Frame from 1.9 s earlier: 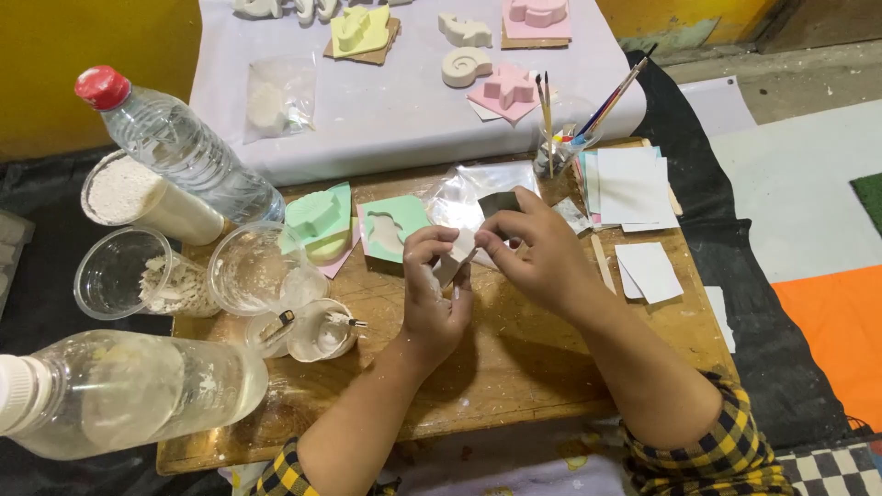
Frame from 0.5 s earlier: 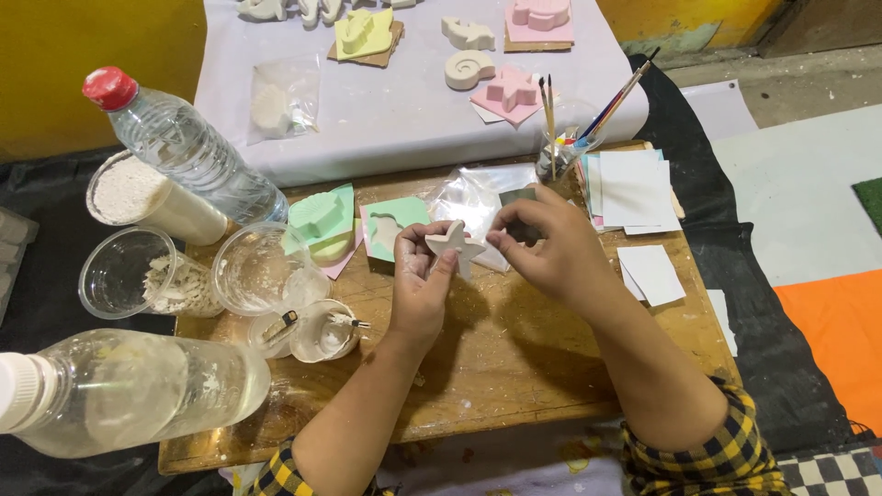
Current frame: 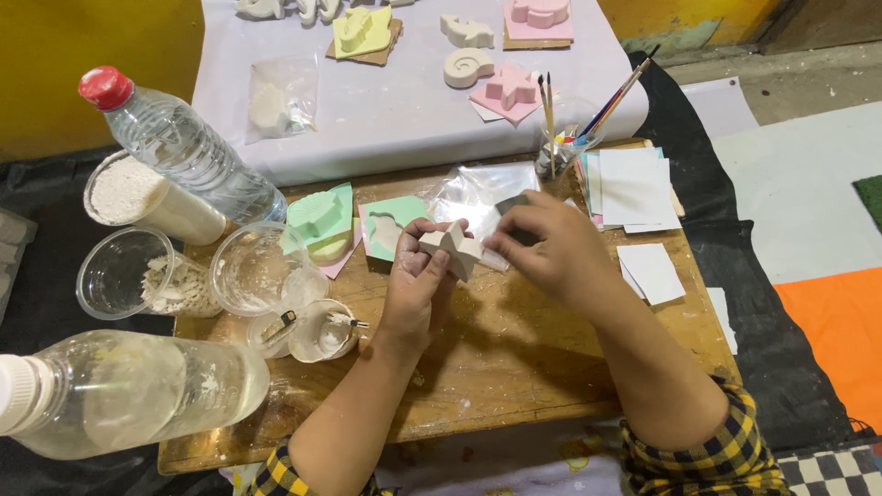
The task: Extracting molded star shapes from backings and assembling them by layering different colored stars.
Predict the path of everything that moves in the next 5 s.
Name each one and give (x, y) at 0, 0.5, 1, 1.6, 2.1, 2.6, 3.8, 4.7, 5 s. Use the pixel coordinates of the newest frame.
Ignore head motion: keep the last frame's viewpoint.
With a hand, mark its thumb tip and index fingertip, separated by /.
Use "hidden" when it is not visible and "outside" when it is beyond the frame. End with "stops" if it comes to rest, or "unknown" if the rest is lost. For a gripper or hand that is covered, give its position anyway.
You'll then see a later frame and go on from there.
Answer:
white plaster star: (453, 249) (472, 250) (451, 246) (461, 248) (464, 251) stops
small grey-green sandpaper piece: (511, 207) (510, 212) (531, 215) (493, 241) (490, 255) (493, 260) (491, 251) stops
left hand: (445, 254)/(431, 234) (466, 261)/(460, 226) (448, 250)/(438, 233) (471, 274)/(455, 234) (478, 282)/(463, 239) (477, 288)/(462, 241) (482, 284)/(465, 242) (477, 292)/(465, 248) (478, 293)/(467, 245)
right hand: (485, 240)/(498, 238) (484, 241)/(494, 237) (503, 216)/(498, 214) (482, 241)/(486, 236) (482, 255)/(485, 250) (484, 262)/(486, 255) (490, 250)/(494, 250) (488, 258)/(493, 257) (487, 256)/(491, 260)

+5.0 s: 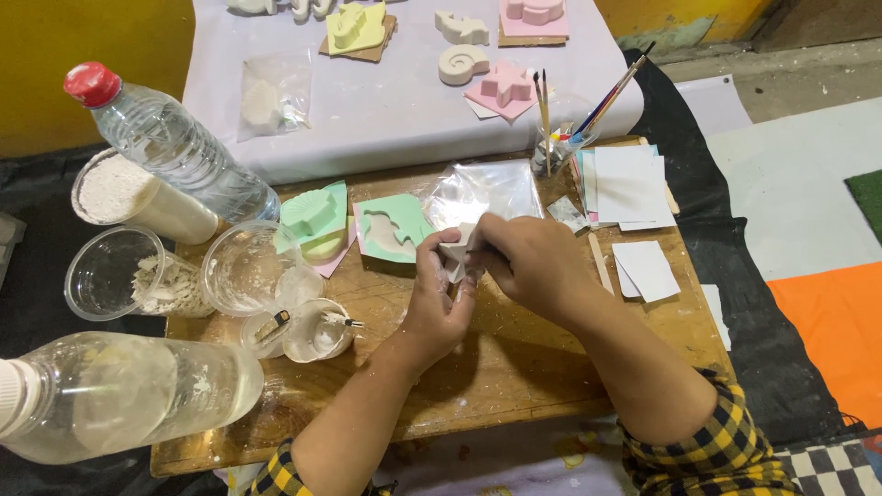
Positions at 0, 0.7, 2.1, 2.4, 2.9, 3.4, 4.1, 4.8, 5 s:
small grey-green sandpaper piece: (477, 248) (484, 244) (484, 254) (485, 256) (491, 257) (487, 256) (489, 256) (503, 229) (494, 238)
right hand: (479, 251)/(484, 255) (474, 246)/(481, 242) (482, 259)/(489, 253) (478, 257)/(489, 250) (491, 260)/(497, 250) (487, 258)/(493, 251) (487, 262)/(494, 252) (497, 223)/(507, 215) (490, 237)/(496, 227)

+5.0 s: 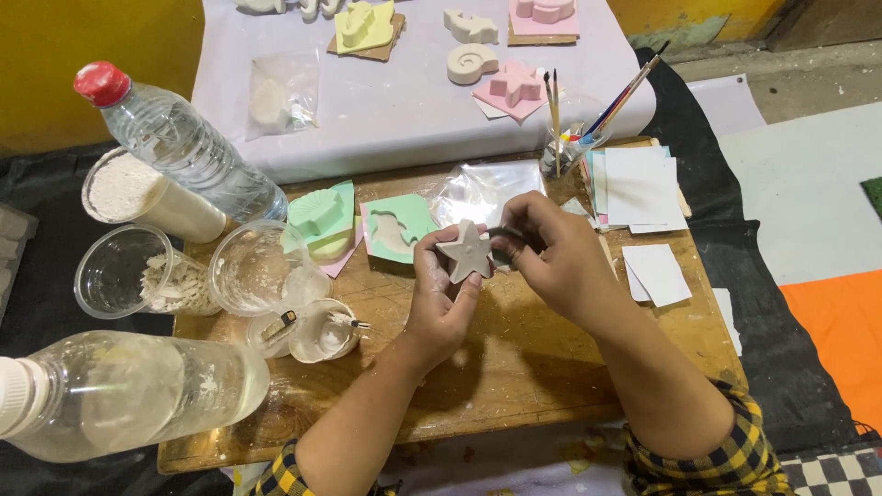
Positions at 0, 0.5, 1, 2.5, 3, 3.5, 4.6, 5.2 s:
small grey-green sandpaper piece: (503, 242) (494, 269) (495, 280) (507, 287) (504, 292) (505, 291) (498, 293) (498, 290)
left hand: (476, 278)/(454, 238) (481, 285)/(464, 244) (485, 288)/(468, 253) (490, 297)/(468, 261) stops
right hand: (499, 241)/(505, 231) (484, 247)/(486, 239) (484, 254)/(487, 249) (496, 265)/(509, 261) (493, 268)/(506, 263) (495, 270)/(507, 266) (485, 267)/(500, 264) (482, 263)/(500, 259)

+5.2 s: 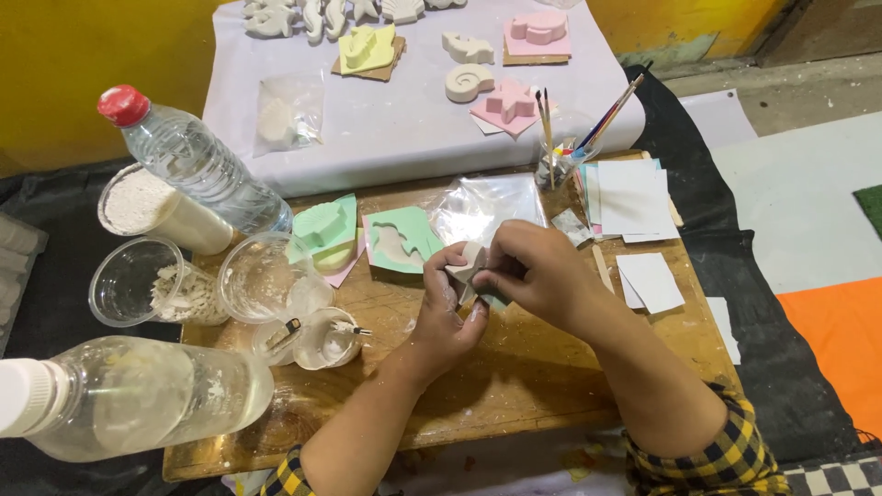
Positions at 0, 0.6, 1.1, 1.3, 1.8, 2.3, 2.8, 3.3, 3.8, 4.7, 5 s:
right hand: (478, 271)/(495, 267) (476, 268)/(490, 266) (485, 269)/(495, 268) (475, 271)/(490, 269) (478, 271)/(492, 270) (476, 273)/(490, 271) (473, 270)/(489, 269) (481, 258)/(496, 260) (482, 263)/(494, 264) (489, 257)/(500, 258) (489, 255)/(501, 257)

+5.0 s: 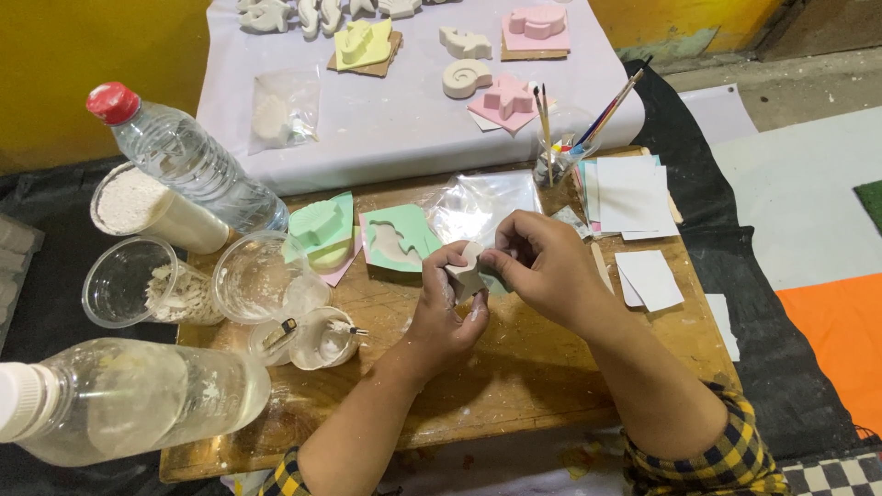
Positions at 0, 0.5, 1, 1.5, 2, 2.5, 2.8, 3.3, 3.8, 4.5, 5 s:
white plaster star: (464, 271) (463, 270) (464, 269) (450, 256) (455, 260) (459, 264) (458, 263) (460, 261) (461, 259) (451, 251) (444, 251)
left hand: (483, 302)/(462, 270) (483, 303)/(462, 267) (482, 302)/(462, 265) (474, 281)/(440, 246) (486, 302)/(455, 259) (485, 301)/(453, 259) (489, 306)/(458, 256) (494, 312)/(460, 259) (497, 319)/(462, 257) (451, 268)/(446, 252) (435, 263)/(428, 248)
right hand: (487, 253)/(499, 255) (485, 264)/(494, 263) (484, 266)/(490, 266) (477, 252)/(489, 245) (468, 270)/(470, 265) (485, 249)/(478, 253) (479, 263)/(478, 265) (477, 271)/(474, 266) (473, 276)/(473, 272) (473, 266)/(477, 259) (487, 269)/(485, 265)

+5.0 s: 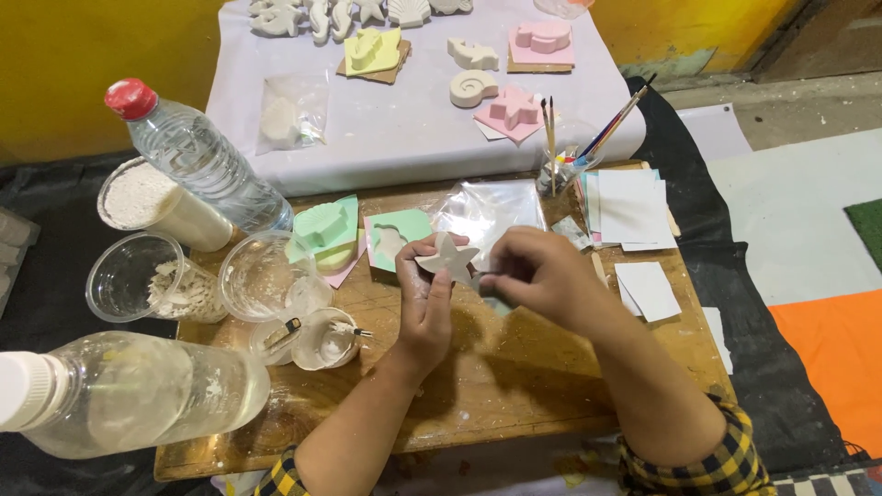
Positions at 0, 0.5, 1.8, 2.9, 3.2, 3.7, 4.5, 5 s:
white plaster star: (448, 259) (452, 262) (455, 272) (448, 243) (451, 241) (449, 242) (424, 239) (452, 248)
small grey-green sandpaper piece: (496, 299) (485, 281) (503, 307) stops
left hand: (439, 271)/(432, 255) (446, 272)/(440, 257) (420, 251)/(444, 250) (438, 261)/(430, 240) (440, 262)/(428, 255) (440, 260)/(429, 232) (414, 246)/(421, 228) (445, 268)/(436, 227)
right hand: (490, 278)/(488, 274) (476, 255)/(490, 256) (485, 245)/(492, 247) (454, 257)/(455, 255) (473, 242)/(473, 249) (460, 255)/(460, 240) (442, 295)/(450, 267) (459, 273)/(458, 253)

